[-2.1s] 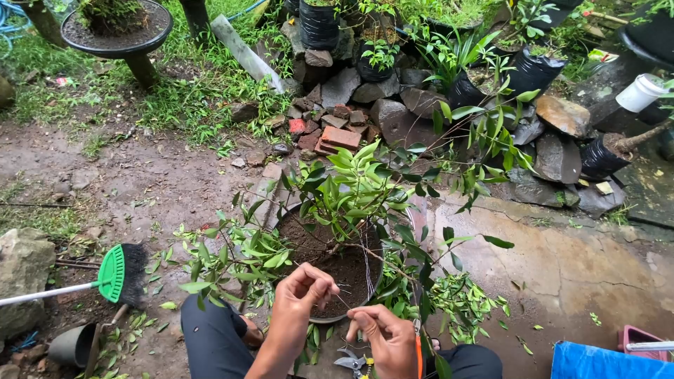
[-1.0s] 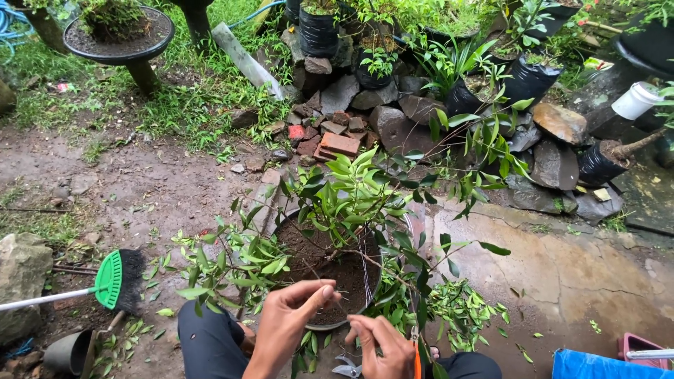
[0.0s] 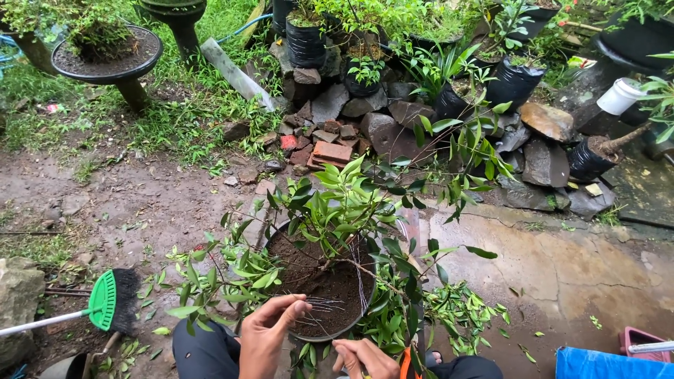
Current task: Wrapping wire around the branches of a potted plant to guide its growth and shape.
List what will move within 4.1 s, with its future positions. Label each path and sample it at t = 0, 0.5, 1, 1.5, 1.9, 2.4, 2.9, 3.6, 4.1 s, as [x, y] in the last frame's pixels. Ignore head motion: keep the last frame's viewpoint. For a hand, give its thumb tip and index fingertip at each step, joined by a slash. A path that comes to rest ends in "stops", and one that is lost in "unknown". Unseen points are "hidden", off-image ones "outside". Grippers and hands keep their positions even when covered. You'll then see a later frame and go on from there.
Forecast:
thin silver wire piece: [321, 327] [319, 324] [350, 303] [356, 309] [352, 307] stops
left hand: [302, 305]/[306, 298] [290, 301]/[297, 293] [334, 299]/[335, 288] [349, 313]/[348, 307] [345, 307]/[346, 301] [340, 308]/[339, 303] [339, 310]/[340, 302] [342, 311]/[340, 307] [345, 315]/[343, 312]
right hand: [340, 344]/[333, 342] [350, 342]/[341, 341] [366, 321]/[358, 314] [360, 321]/[355, 316] [361, 319]/[351, 314] [357, 322]/[347, 312] [360, 325]/[347, 316] [354, 325]/[348, 311] [355, 323]/[353, 314]

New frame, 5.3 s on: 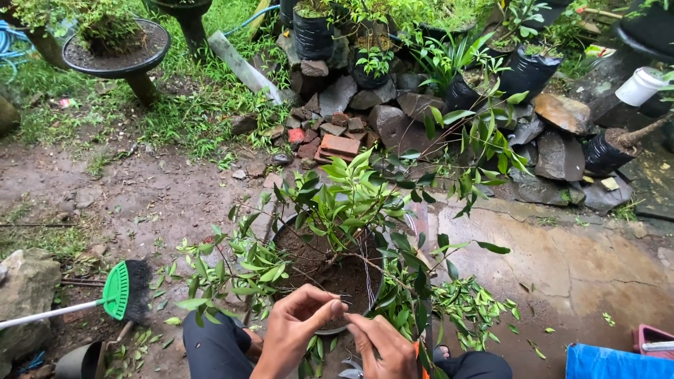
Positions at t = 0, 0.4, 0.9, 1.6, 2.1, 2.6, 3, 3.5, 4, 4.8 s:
thin silver wire piece: [345, 312] [340, 323] [339, 327] [312, 292] hidden hidden hidden hidden hidden hidden
left hand: [337, 307]/[338, 302] [329, 306]/[332, 302] [305, 319]/[310, 315] [280, 292]/[277, 291] [261, 318]/[256, 308] [310, 366]/[309, 360] [325, 364]/[324, 364] [337, 354]/[337, 355] [351, 352]/[349, 348] [349, 351]/[350, 346]
right hand: [350, 328]/[344, 312] [350, 338]/[346, 330] [375, 346]/[368, 335] [347, 303]/[341, 296] [389, 344]/[384, 334] [361, 357]/[366, 352] [366, 360]/[366, 353] [374, 345]/[369, 342] [386, 329]/[385, 323] [394, 333]/[399, 327]

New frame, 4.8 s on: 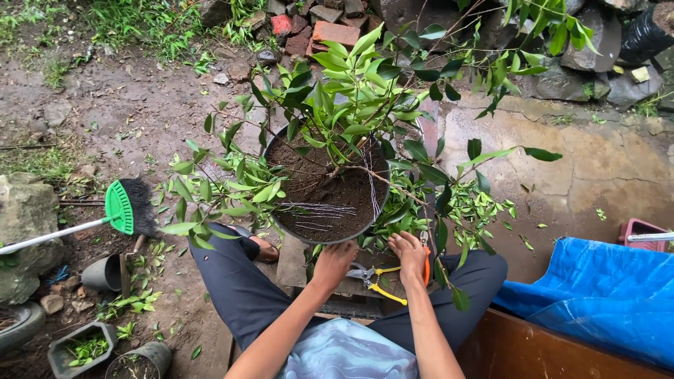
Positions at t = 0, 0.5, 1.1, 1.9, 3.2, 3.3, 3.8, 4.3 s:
thin silver wire piece: hidden [375, 235] [359, 259] [347, 260] [348, 252] [346, 257] [346, 265] [344, 250]
left hand: [352, 254]/[353, 251] [354, 246]/[354, 245] [355, 264]/[356, 259] [338, 252]/[345, 257] [346, 254]/[343, 251] [345, 255]/[342, 255] [341, 260]/[341, 268] [338, 257]/[340, 258]
right hand: [396, 238]/[402, 232] [393, 232]/[395, 226] [365, 265]/[357, 261] [353, 265]/[345, 269] [348, 258]/[347, 264] [345, 263]/[341, 269] [348, 269]/[350, 275] [350, 248]/[346, 249]

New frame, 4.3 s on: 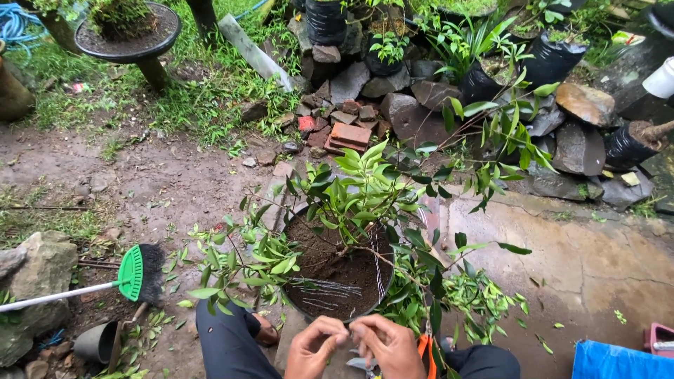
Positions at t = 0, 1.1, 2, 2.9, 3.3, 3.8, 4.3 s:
thin silver wire piece: [349, 330] [350, 317] [350, 322] [352, 342] [342, 332] [336, 329] [328, 335]
left hand: [343, 336]/[344, 337] [336, 319]/[339, 317] [329, 326]/[332, 326] [357, 358]/[353, 360] [336, 335]/[339, 320] [332, 323]/[327, 330] [318, 325]/[322, 350]
right hand: [355, 328]/[350, 329] [363, 318]/[361, 316] [375, 322]/[368, 317] [356, 331]/[352, 327] [346, 341]/[337, 335] [341, 337]/[343, 329] [337, 344]/[334, 337]

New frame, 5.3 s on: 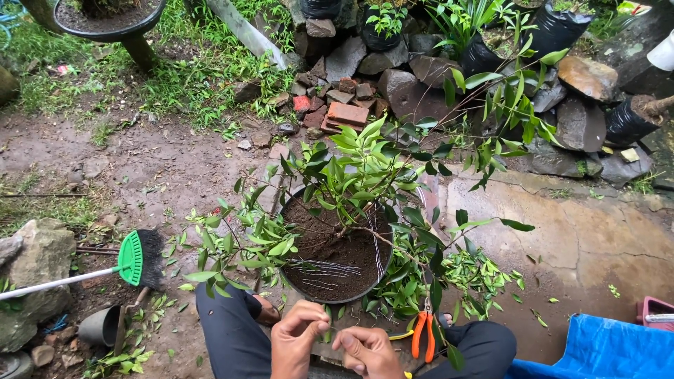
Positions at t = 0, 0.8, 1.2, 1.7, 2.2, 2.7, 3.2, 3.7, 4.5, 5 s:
thin silver wire piece: [333, 330] [337, 323] [329, 304] [326, 298] [322, 271] [315, 277] [322, 279] [323, 295] [325, 297] [321, 293]
left hand: [328, 321]/[327, 322] [329, 305]/[337, 317] [324, 282]/[332, 288] [314, 293]/[316, 289] [301, 274]/[301, 275] [309, 281]/[306, 275] [314, 283]/[316, 285] [305, 292]/[313, 294] [304, 291]/[310, 293] [302, 288]/[304, 294]
right hand: [343, 336]/[334, 349] [342, 330]/[337, 323] [344, 316]/[331, 302] [348, 304]/[330, 296] [342, 277]/[343, 274] [331, 286]/[324, 284] [339, 283]/[329, 280] [351, 298]/[329, 297] [348, 298]/[336, 299] [354, 300]/[342, 302]

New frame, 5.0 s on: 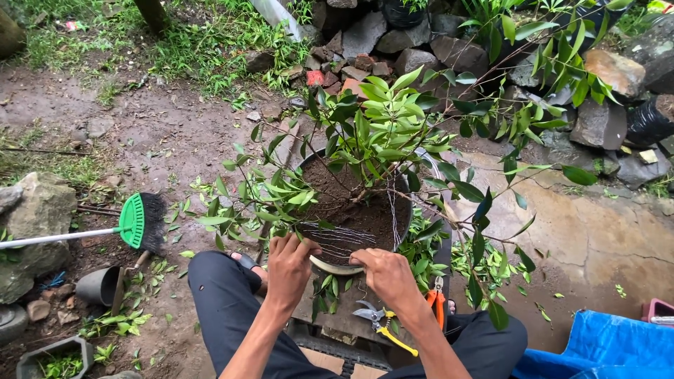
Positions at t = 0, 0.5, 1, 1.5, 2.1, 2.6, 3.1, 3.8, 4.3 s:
thin silver wire piece: hidden [334, 230] [330, 231] [332, 228] [358, 233] [375, 271] [364, 208] [358, 198] [359, 195]
left hand: [315, 246]/[317, 253] [323, 245]/[319, 245] [310, 259]/[306, 250] [300, 294]/[303, 290] [321, 271]/[322, 263] [352, 250]/[351, 237] [364, 219]/[359, 206] [355, 208]/[357, 196] [355, 206]/[357, 199]
right hand: [368, 264]/[355, 265] [355, 231]/[358, 229] [352, 234]/[354, 223] [355, 231]/[354, 225] [387, 252]/[381, 242] [400, 280]/[398, 280] [386, 214]/[390, 215] [377, 204]/[380, 205] [379, 199]/[379, 199]

